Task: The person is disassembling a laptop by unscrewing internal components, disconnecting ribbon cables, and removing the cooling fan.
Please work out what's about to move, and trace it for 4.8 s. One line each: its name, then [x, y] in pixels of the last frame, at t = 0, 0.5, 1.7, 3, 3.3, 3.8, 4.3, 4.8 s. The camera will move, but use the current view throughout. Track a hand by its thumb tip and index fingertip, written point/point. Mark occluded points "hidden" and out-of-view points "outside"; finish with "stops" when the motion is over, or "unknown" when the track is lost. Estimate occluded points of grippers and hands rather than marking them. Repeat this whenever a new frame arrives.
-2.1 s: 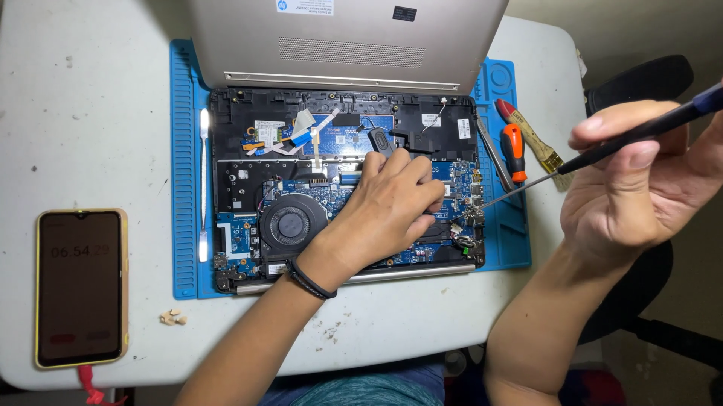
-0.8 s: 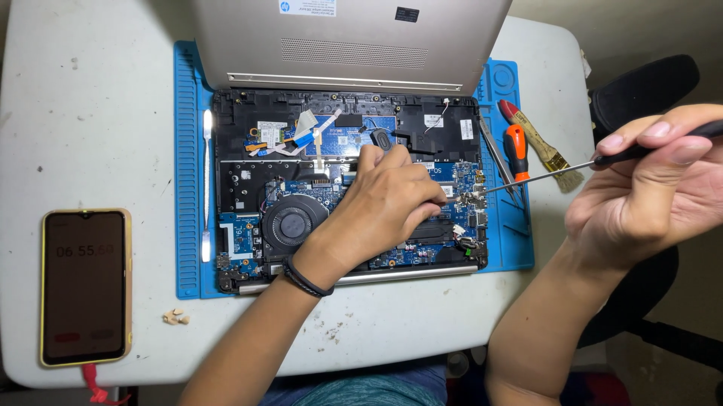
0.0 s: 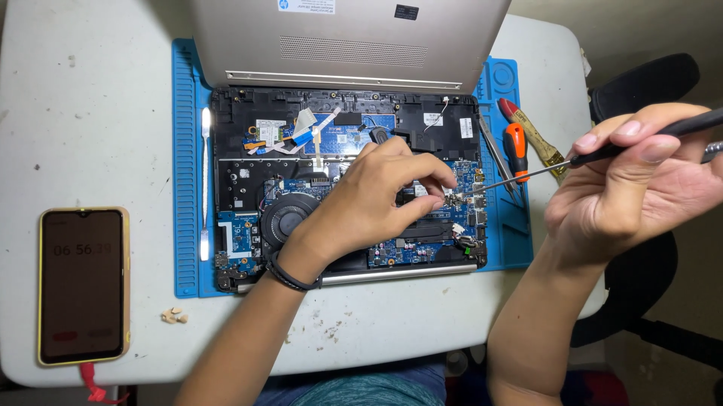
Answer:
black precision screwdriver with blue cap: [587, 159] [594, 171] [587, 198] [581, 173] [580, 172] [573, 172] [559, 145] [572, 156]
left hand: [441, 203]/[450, 191] [448, 219]/[448, 203] [437, 219]/[439, 224] [542, 186]/[523, 205] [553, 199]/[549, 186] [560, 200]/[541, 191] [539, 189]/[531, 164] [535, 179]/[555, 167]
right hand: [667, 129]/[705, 109] [679, 134]/[697, 114] [656, 182]/[717, 163] [598, 166]/[666, 128] [573, 180]/[662, 135] [573, 174]/[653, 122] [547, 154]/[620, 78] [584, 151]/[646, 83]

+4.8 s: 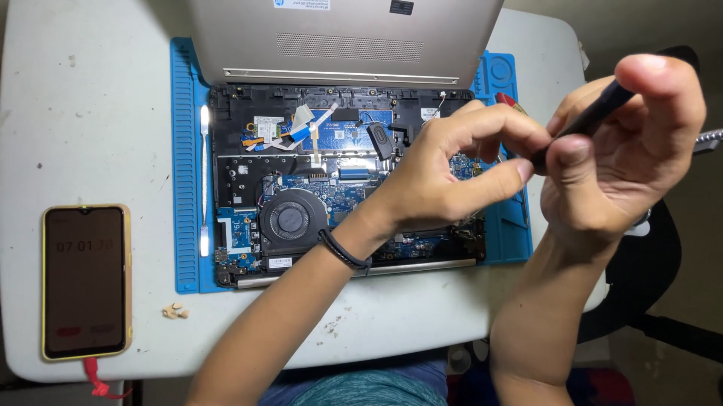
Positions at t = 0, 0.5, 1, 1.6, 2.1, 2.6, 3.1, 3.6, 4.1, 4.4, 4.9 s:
black precision screwdriver with blue cap: [559, 144] [554, 151] [551, 150] [560, 157] [569, 158] [576, 145] [530, 135] [526, 128] [414, 159] [401, 161] [402, 160]
left hand: [524, 168]/[543, 156] [522, 165]/[536, 149] [525, 176]/[536, 153] [428, 222]/[434, 196] [433, 231]/[430, 220] [391, 191]/[384, 189] [409, 193]/[398, 194] [393, 186]/[399, 166] [306, 161]/[307, 149] [308, 168]/[307, 162] [282, 147]/[302, 154]
right hand: [571, 138]/[630, 69] [591, 126]/[659, 55] [587, 129]/[651, 56] [605, 122]/[681, 56] [655, 119]/[700, 85] [680, 107]/[657, 108] [596, 94]/[651, 70] [569, 91]/[619, 69] [431, 164]/[427, 154] [422, 166]/[417, 159] [422, 165]/[417, 150]

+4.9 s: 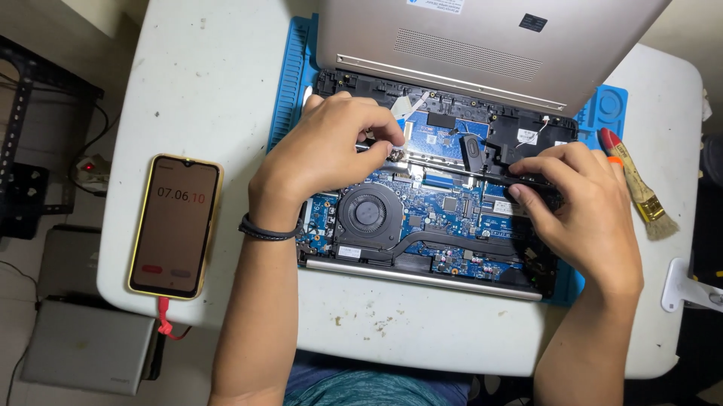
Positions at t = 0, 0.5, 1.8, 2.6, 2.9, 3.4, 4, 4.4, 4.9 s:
heatsink with copper heat pipe: [446, 240] [446, 240] [422, 237] [422, 239] [424, 239] [424, 238] [423, 242] [428, 241] [443, 248]
left hand: [385, 142]/[401, 152] [374, 149]/[380, 163] [334, 176]/[347, 187] [350, 176]/[350, 178] [348, 178]/[351, 180] [350, 178]/[356, 177] [366, 185]/[369, 191] [389, 237]/[390, 247] [399, 248]/[386, 254]
right hand: [515, 188]/[514, 172] [444, 244]/[463, 240] [409, 241]/[413, 232] [409, 245]/[418, 235] [411, 244]/[420, 233] [413, 242]/[418, 232] [413, 249]/[422, 235] [438, 244]/[419, 239] [483, 248]/[485, 250]

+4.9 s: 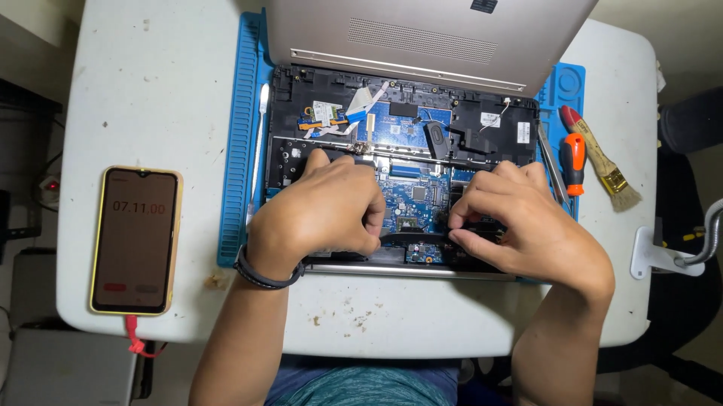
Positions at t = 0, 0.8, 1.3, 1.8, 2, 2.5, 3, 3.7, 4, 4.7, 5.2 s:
heatsink with copper heat pipe: [418, 238] [422, 220] [429, 135] [417, 116] [418, 115] [423, 114] [417, 111] stops
laptop cooling fan: hidden [338, 209] [338, 209] [338, 209] [338, 209] [338, 209] [338, 209] [334, 210] [332, 209] [337, 216] [409, 114]
left hand: [371, 242]/[357, 249] [385, 219]/[368, 228] [381, 111]/[365, 129] [370, 91]/[359, 112] [370, 96]/[362, 107] [366, 94]/[359, 107] [344, 106]/[347, 111] [347, 106]/[346, 118] [342, 107]/[341, 120] [344, 109]/[342, 123] [319, 85]/[341, 85]
right hand: [453, 235]/[455, 236] [455, 216]/[467, 225] [486, 132]/[471, 153] [454, 103]/[460, 133] [444, 104]/[449, 127] [486, 132]/[489, 130] [391, 211]/[392, 199] [333, 228]/[348, 242] [342, 237]/[331, 235] [359, 225]/[346, 222] [441, 109]/[449, 84]

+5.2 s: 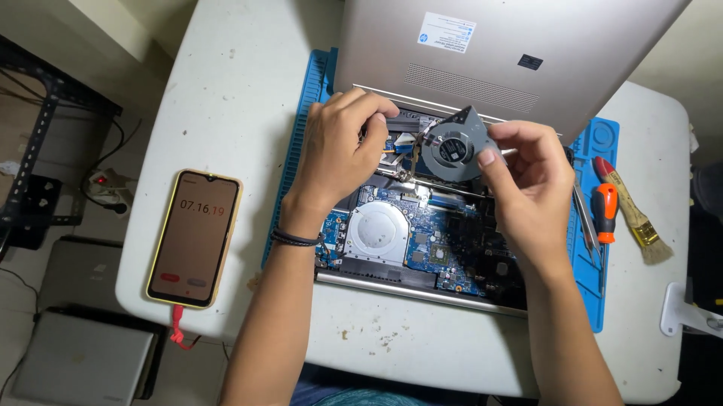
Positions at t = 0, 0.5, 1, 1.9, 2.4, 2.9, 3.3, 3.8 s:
black precision screwdriver with blue cap: [474, 193] [474, 193] [474, 193] [506, 194] [524, 193] [524, 200] [546, 202] [556, 190]
laptop cooling fan: [454, 149] [409, 128] [405, 133] [417, 134] stops
left hand: [379, 116]/[397, 118] [384, 130]/[389, 117] [381, 132]/[380, 120] [395, 150]/[403, 153] [411, 159]/[420, 171] [382, 156]/[413, 164] [393, 154]/[418, 164] [421, 164]/[429, 162]
right hand: [486, 147]/[495, 126] [440, 129]/[434, 102] [474, 170]/[463, 156] [499, 201]/[505, 193] [523, 199]/[530, 201] [527, 207]/[533, 209] [544, 205]/[549, 210] [578, 192]/[613, 191]

